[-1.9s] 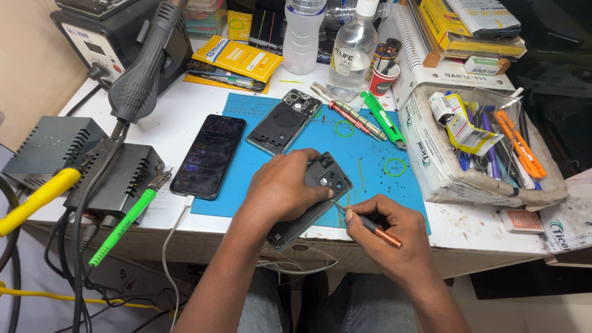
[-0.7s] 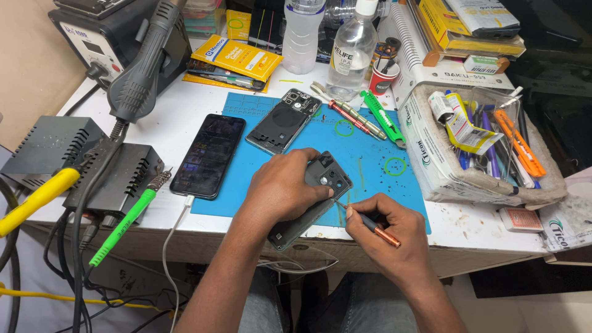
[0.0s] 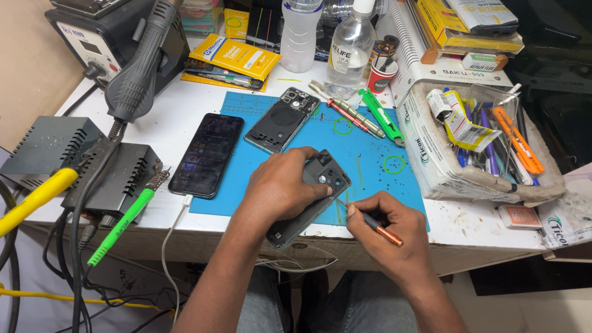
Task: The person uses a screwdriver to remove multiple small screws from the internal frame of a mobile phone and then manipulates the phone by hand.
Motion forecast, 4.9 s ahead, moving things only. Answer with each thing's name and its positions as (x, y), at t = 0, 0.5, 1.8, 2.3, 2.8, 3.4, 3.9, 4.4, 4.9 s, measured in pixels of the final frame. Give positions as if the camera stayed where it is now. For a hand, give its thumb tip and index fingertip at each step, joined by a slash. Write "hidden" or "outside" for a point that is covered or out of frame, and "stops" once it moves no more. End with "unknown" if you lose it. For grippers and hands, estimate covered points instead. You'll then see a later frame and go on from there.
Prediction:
grey phone back cover: (308, 200) (310, 200) (310, 199) (309, 200) (310, 199) (311, 201) (311, 198) (325, 185) (328, 192)
precision tool with copper handle: (374, 224) (372, 224) (372, 223) (373, 222) (375, 220) (374, 222) (382, 208) (360, 213) (371, 208)
left hand: (329, 195)/(311, 154) (330, 195)/(310, 155) (329, 193)/(311, 155) (331, 194)/(311, 155) (330, 194)/(313, 155) (328, 196)/(315, 158) (326, 191)/(314, 157) (323, 183)/(314, 159) (329, 188)/(319, 160)
right hand: (350, 212)/(354, 211) (350, 212)/(354, 211) (352, 210)/(356, 209) (350, 209)/(355, 208) (354, 209)/(357, 209) (354, 210)/(357, 209) (359, 197)/(356, 183) (341, 200)/(345, 187) (351, 205)/(356, 188)

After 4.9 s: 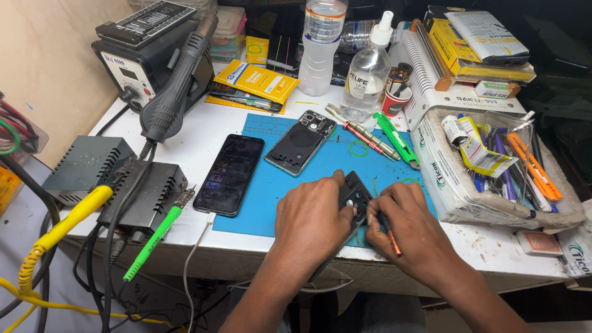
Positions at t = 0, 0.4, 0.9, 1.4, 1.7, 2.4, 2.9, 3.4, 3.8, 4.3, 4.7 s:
grey phone back cover: (346, 215) (339, 213) (329, 198) (333, 201) (331, 202) (332, 201) (331, 200) (330, 200) (314, 218) stops
precision tool with copper handle: (388, 231) (429, 229) (563, 247) (435, 246) (394, 240) (385, 241) stops
black smartphone: (229, 175) (229, 175) (229, 175) (229, 175) (229, 175) (229, 175) (229, 175) (229, 175) (248, 166) (241, 172) (241, 150)
left hand: (348, 212)/(338, 184) (344, 208)/(333, 172) (335, 206)/(327, 172) (344, 214)/(326, 172) (343, 216)/(327, 179) (344, 214)/(327, 171) (345, 214)/(326, 171) (343, 215)/(325, 171) (267, 175)/(231, 132) (261, 181)/(223, 135) (256, 173)/(217, 111)
right hand: (368, 228)/(373, 212) (405, 214)/(408, 213) (521, 206)/(519, 213) (410, 223)/(409, 198) (372, 233)/(370, 229) (367, 235)/(369, 230) stops

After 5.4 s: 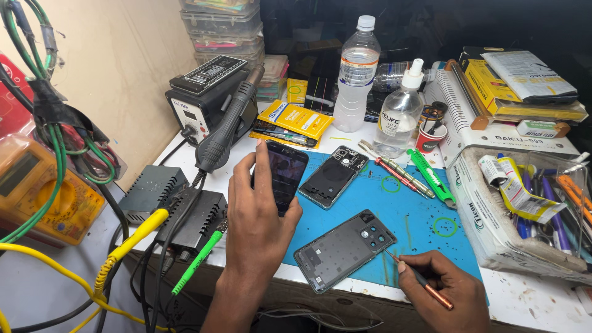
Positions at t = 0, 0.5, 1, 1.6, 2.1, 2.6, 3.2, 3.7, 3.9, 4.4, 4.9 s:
grey phone back cover: (345, 251) (345, 251) (345, 251) (371, 235) stops
precision tool with copper handle: (423, 282) (422, 280) (429, 279) (423, 276) (424, 278) (425, 277) (429, 273) stops
black smartphone: (278, 183) (277, 200) (271, 206) stops
left hand: (293, 200)/(257, 143) (290, 207)/(264, 169) (355, 234)/(328, 198) (377, 250)/(357, 215) (379, 251)/(359, 217) (379, 253)/(358, 214) (381, 252)/(359, 214) (380, 252)/(363, 216) (380, 250)/(367, 206) stops
right hand: (401, 270)/(404, 264) (405, 271)/(406, 264) (410, 271)/(412, 257) (404, 268)/(404, 263) (404, 267)/(406, 265) (406, 266)/(409, 265) (412, 261)/(416, 263) stops

